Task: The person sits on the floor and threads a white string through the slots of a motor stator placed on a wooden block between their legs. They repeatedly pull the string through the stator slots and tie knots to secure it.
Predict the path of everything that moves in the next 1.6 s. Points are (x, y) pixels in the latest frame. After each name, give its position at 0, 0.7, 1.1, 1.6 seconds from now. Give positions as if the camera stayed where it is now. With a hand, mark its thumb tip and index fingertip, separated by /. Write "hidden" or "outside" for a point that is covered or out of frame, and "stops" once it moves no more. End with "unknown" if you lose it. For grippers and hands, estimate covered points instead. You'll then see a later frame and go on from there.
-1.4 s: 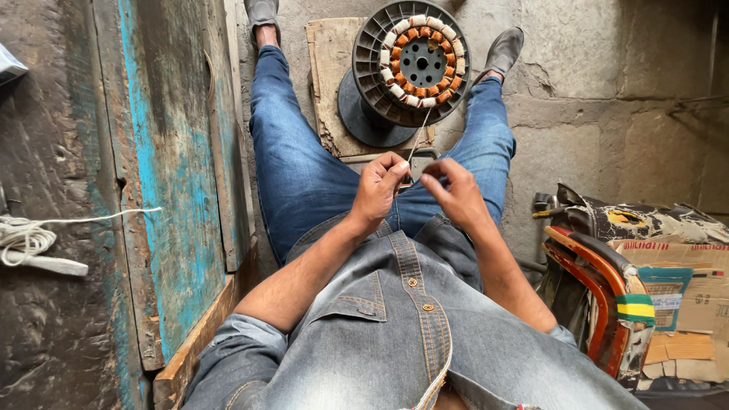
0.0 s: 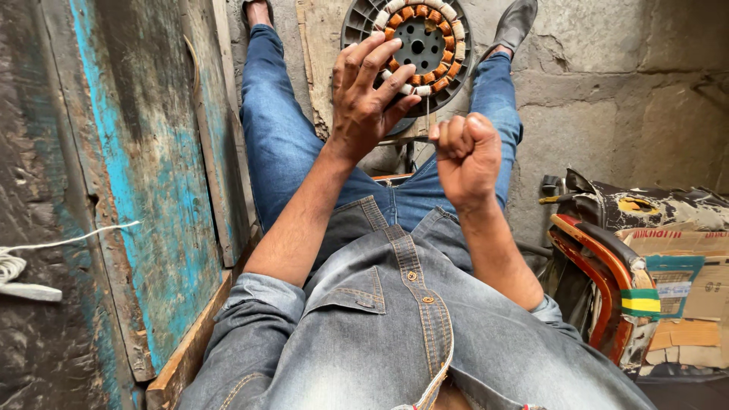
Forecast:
left hand: (421, 97)/(410, 68) (428, 89)/(411, 74) (375, 53)/(371, 36) unknown
right hand: (471, 119)/(473, 148) (491, 109)/(484, 131) (451, 145)/(454, 150) (457, 137)/(453, 146)

